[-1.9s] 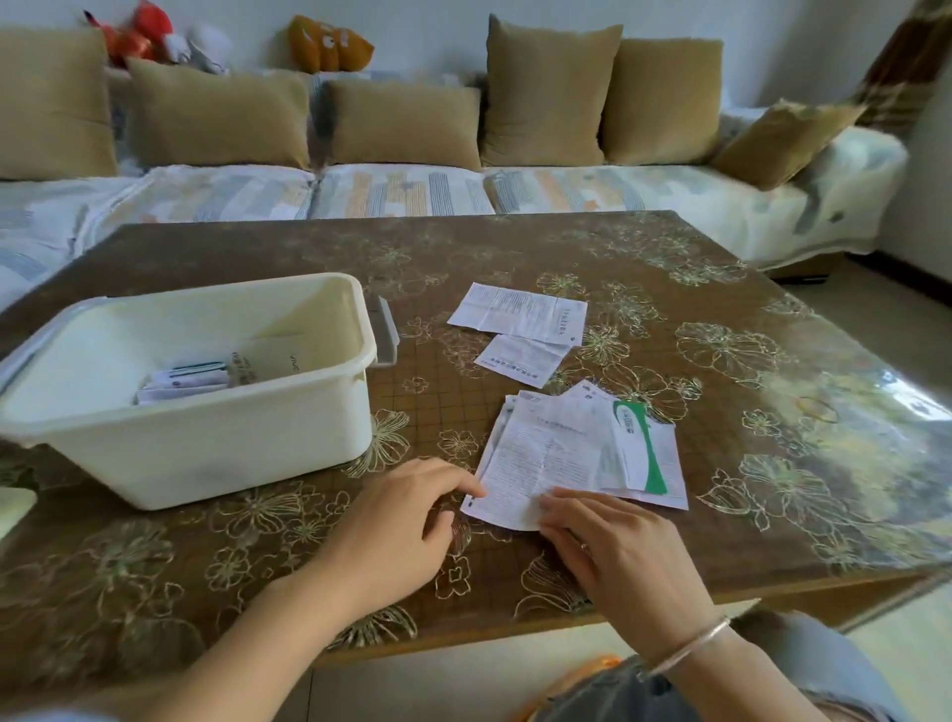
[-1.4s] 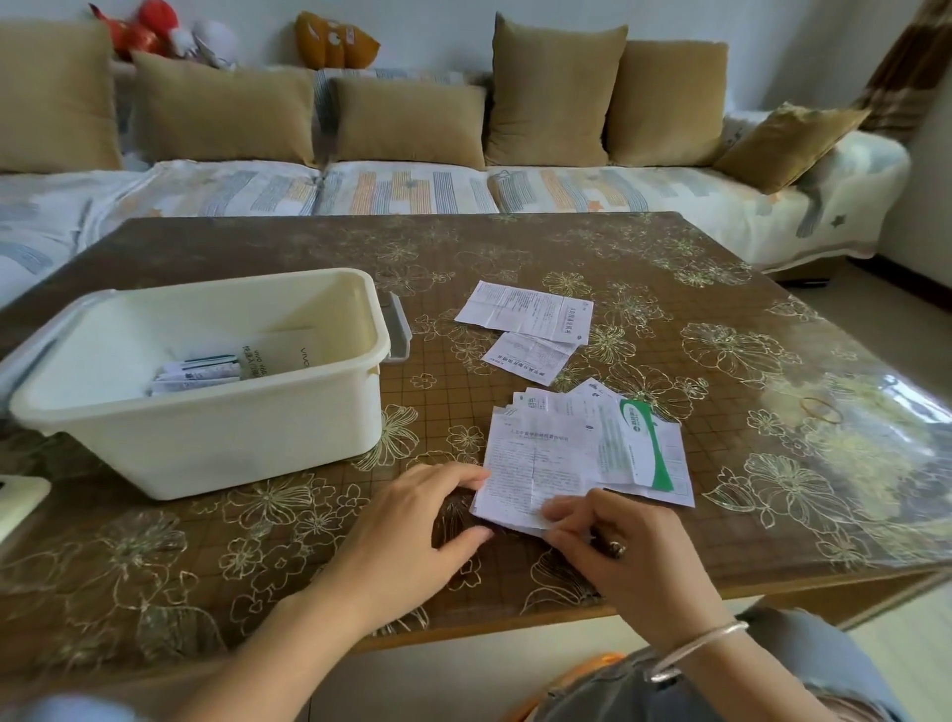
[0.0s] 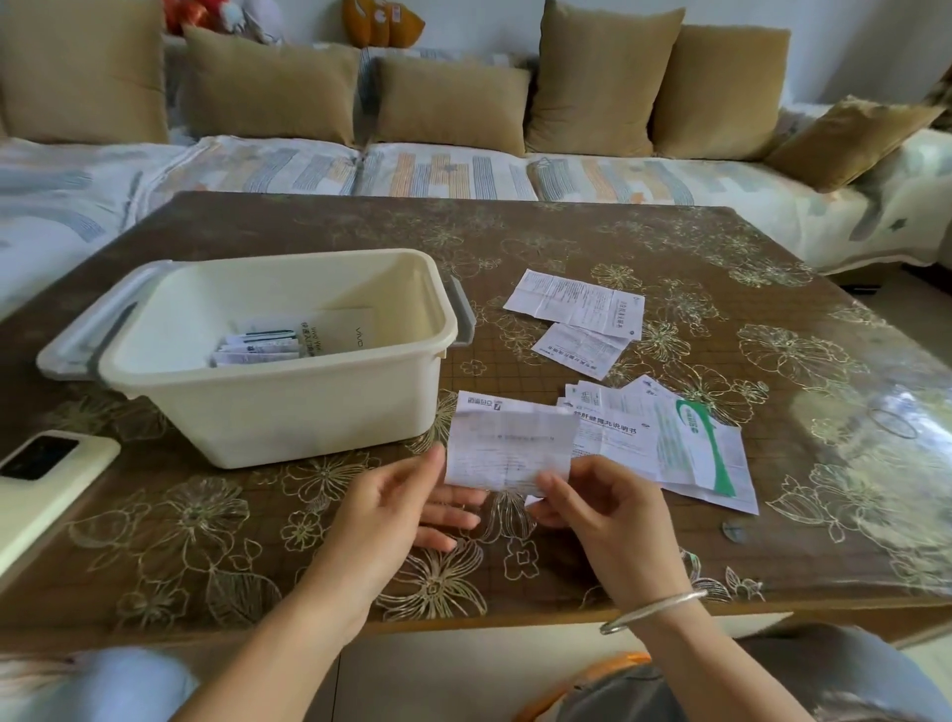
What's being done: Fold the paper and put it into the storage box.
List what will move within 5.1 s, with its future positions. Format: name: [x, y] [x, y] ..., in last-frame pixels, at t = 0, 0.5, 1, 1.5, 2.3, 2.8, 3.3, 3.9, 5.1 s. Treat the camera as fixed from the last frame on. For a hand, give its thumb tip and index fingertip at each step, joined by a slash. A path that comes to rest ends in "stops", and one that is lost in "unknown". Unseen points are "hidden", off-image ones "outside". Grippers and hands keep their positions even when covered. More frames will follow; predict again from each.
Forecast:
white leaflet with fine print: [510, 445] [493, 470] [485, 466] [461, 472] [314, 334] [329, 327] [328, 331] hidden hidden
left hand: [443, 449]/[468, 458] [467, 476]/[473, 467] [463, 473]/[475, 458] [439, 451]/[479, 482] [302, 333]/[293, 329] [245, 337]/[291, 323] [246, 344]/[297, 342] [244, 325]/[274, 328] [570, 494]/[586, 483]
right hand: [539, 481]/[543, 481] [527, 494]/[546, 446] [535, 487]/[538, 459] [492, 544]/[478, 497] [336, 330]/[333, 315] [339, 311]/[338, 308] [341, 302]/[346, 301] [298, 317]/[307, 328] [613, 460]/[628, 403]

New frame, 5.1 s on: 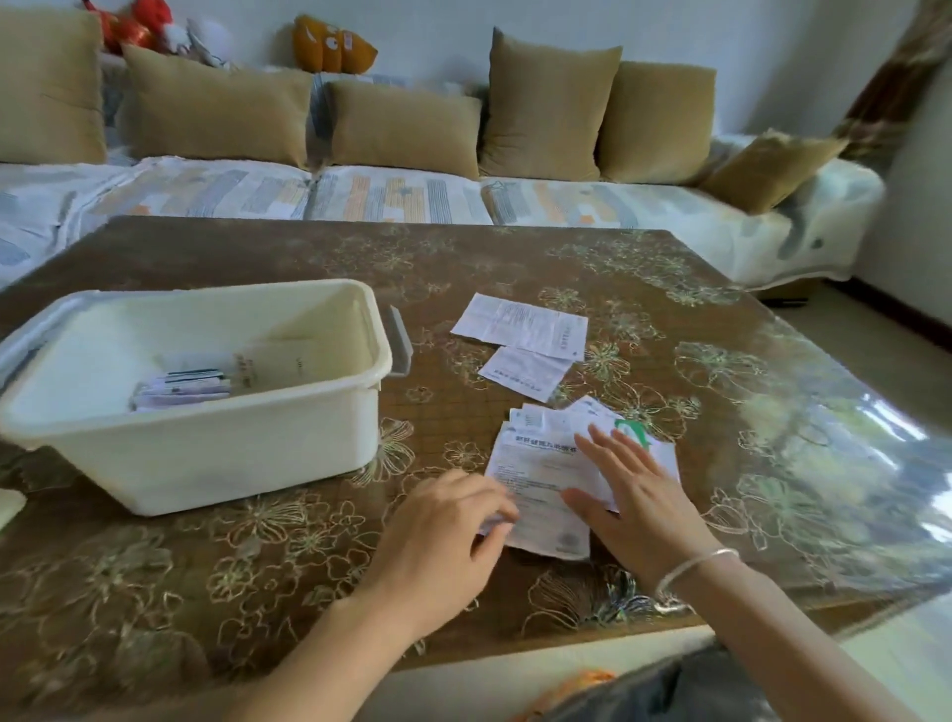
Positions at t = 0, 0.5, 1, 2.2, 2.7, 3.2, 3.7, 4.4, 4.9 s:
white leaflet with bold black title: [541, 488] [541, 492] [539, 434] [459, 530] [457, 537] [456, 532] [460, 536] stops
left hand: [512, 521]/[528, 509] [518, 539]/[521, 521] [489, 474]/[480, 423] [432, 547]/[407, 552] [435, 543]/[438, 540] [448, 581]/[437, 545] [433, 526]/[428, 520] [429, 539]/[420, 518] [452, 549]/[448, 534]
right hand: [553, 485]/[570, 425] [542, 482]/[564, 407] [572, 430]/[595, 432] [481, 542]/[498, 502] [482, 546]/[469, 534] [485, 551]/[491, 553] [476, 519]/[486, 511] [475, 528]/[478, 515] [465, 544]/[489, 509]

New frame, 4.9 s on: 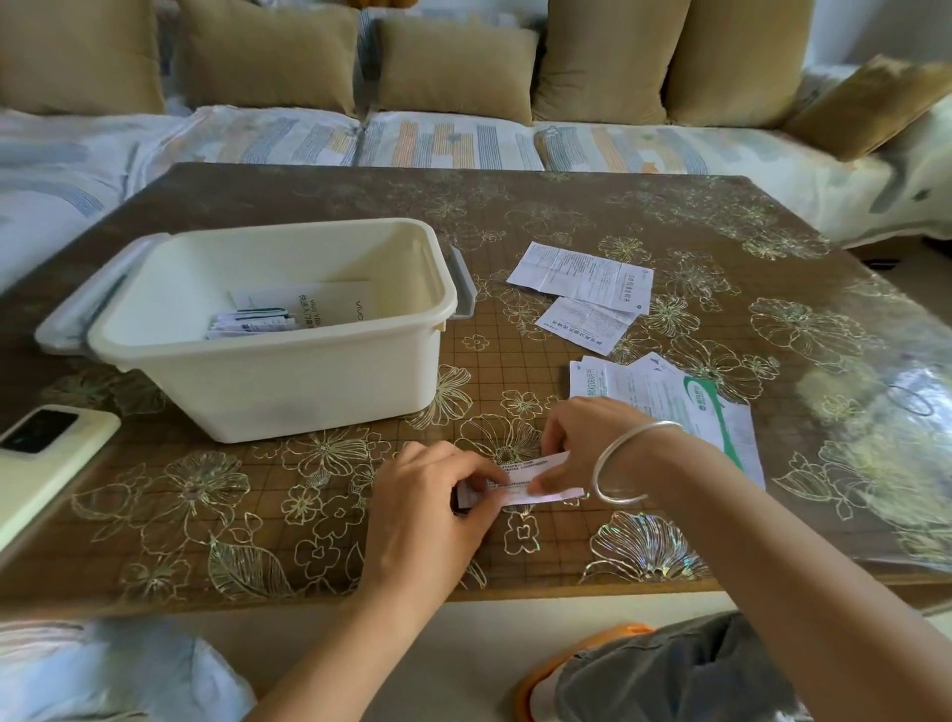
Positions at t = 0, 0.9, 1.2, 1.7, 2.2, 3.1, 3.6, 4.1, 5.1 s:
white leaflet with bold black title: [521, 482] [482, 478] [482, 483] [489, 485] [338, 339] [298, 299] hidden hidden hidden
green and white leaflet: [662, 408] [662, 408] [662, 408] [662, 408] [662, 408] [662, 408] [662, 408] [662, 408] [601, 446]
left hand: [509, 492]/[506, 477] [496, 499]/[492, 435] [476, 474]/[486, 445] [490, 478]/[482, 466] [348, 332]/[322, 302] [249, 311]/[281, 309] [207, 257]/[242, 275] [214, 248]/[282, 271] [580, 470]/[552, 422]
right hand: [523, 488]/[545, 457] [510, 517]/[485, 488] [515, 510]/[487, 486] [518, 462]/[499, 441] [362, 326]/[348, 329] [299, 275]/[315, 265] [294, 294]/[293, 297] [302, 252]/[270, 254] [585, 425]/[582, 391]

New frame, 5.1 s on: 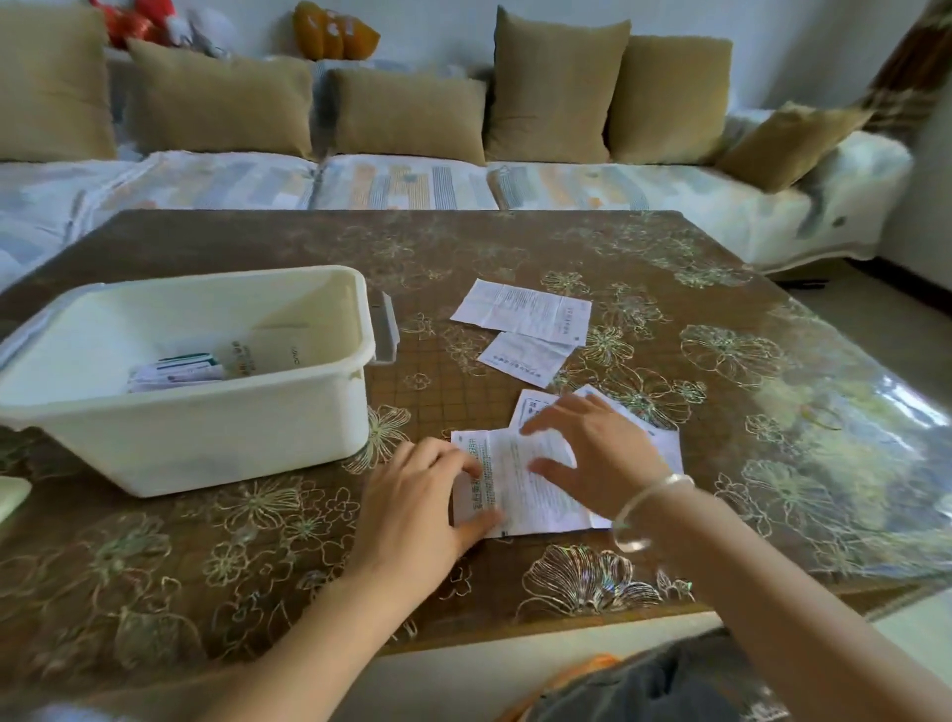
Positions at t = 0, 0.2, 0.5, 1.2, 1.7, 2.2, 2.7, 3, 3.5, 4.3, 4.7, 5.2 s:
green and white leaflet: [533, 481] [542, 479] [542, 478] [470, 434] [446, 510] [442, 506] [446, 508] [449, 492] [447, 520] [447, 522] [417, 520] [402, 531]
left hand: [514, 506]/[488, 459] [510, 504]/[485, 453] [508, 504]/[484, 450] [429, 440]/[429, 421] [414, 528]/[415, 497] [419, 537]/[381, 476] [434, 562]/[441, 524] [425, 537]/[432, 514] [418, 534]/[415, 492] [443, 529]/[436, 501] [451, 533]/[425, 507] [406, 528]/[400, 481]
right hand: [519, 460]/[517, 426] [510, 478]/[515, 418] [512, 440]/[523, 420] [525, 439]/[536, 449] [500, 527]/[524, 541] [482, 510]/[524, 525] [467, 544]/[471, 517] [482, 502]/[482, 506] [454, 525]/[467, 491] [445, 529]/[475, 501] [437, 494]/[444, 521] [438, 552]/[419, 545]

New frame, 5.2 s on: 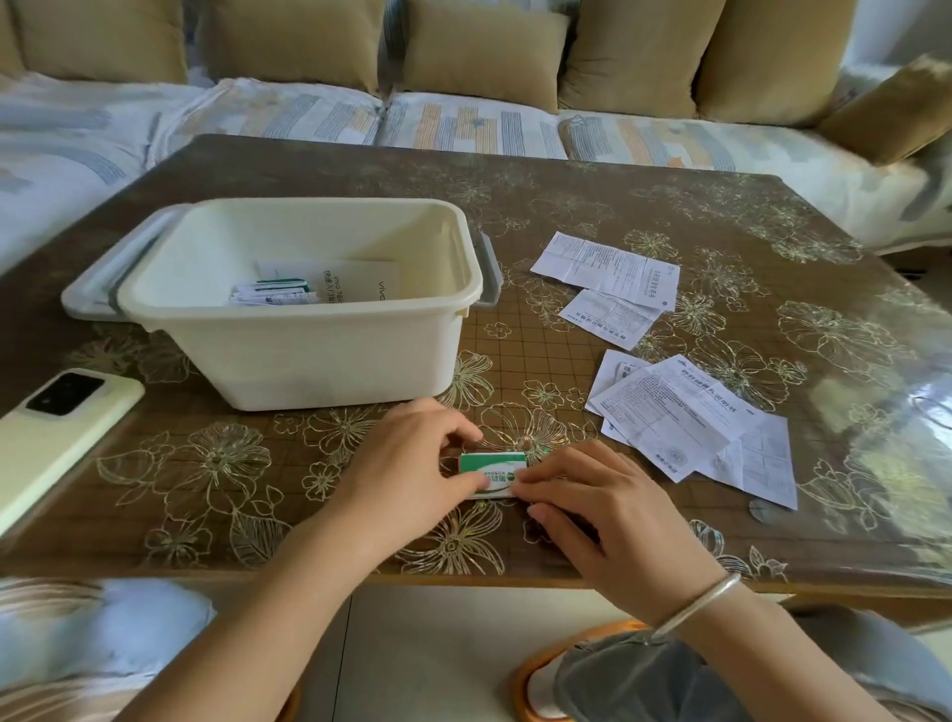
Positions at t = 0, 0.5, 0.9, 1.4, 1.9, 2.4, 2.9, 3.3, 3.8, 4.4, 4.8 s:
green and white leaflet: [492, 473] [502, 473] [414, 216] [333, 273] hidden hidden hidden hidden hidden hidden hidden
white leaflet with bold black title: [672, 415] [672, 415] [672, 415] [672, 415] [672, 415] [672, 415] [638, 430] [604, 461] [599, 462] [611, 358] [535, 466]
left hand: [494, 471]/[487, 425] [492, 464]/[493, 434] [288, 134]/[316, 171] [275, 287]/[301, 292] [254, 261]/[278, 272] [342, 204]/[391, 221] [593, 408]/[618, 414] [595, 466]/[581, 421] [600, 465]/[577, 406] [560, 364]/[540, 297] [506, 504]/[519, 492]
right hand: [533, 498]/[508, 489] [506, 455]/[490, 445] [440, 212]/[431, 212] [347, 237]/[347, 238] [317, 260]/[321, 275] [414, 206]/[392, 208] [656, 481]/[633, 449] [620, 435]/[639, 387] [610, 426]/[637, 357] [638, 374]/[650, 367] [574, 502]/[566, 491]

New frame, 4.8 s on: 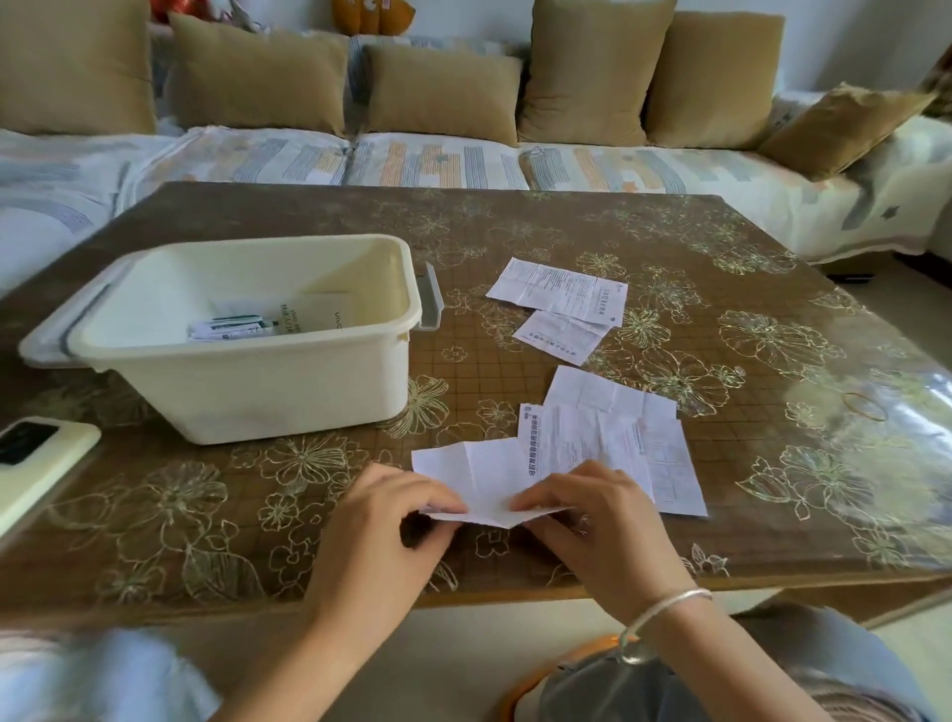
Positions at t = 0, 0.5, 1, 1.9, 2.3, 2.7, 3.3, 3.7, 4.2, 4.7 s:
white leaflet with bold black title: [483, 482] [472, 484] [468, 489] [464, 421] [449, 492] [449, 482] [445, 486] [449, 486] [438, 480] [327, 242]
left hand: [457, 521]/[467, 508] [442, 502]/[417, 516] [445, 511]/[437, 455] [417, 469]/[395, 404] [416, 525]/[428, 511] [430, 493]/[415, 491] [428, 495]/[414, 446] [429, 498]/[430, 481] [406, 472]/[416, 455] [160, 235]/[184, 224]
right hand: [520, 514]/[512, 504] [493, 491]/[509, 472] [492, 486]/[515, 432] [498, 439]/[496, 431] [482, 533]/[472, 516] [474, 481]/[486, 432] [470, 488]/[470, 454] [458, 501]/[463, 488] [460, 449]/[453, 457] [338, 227]/[344, 224]

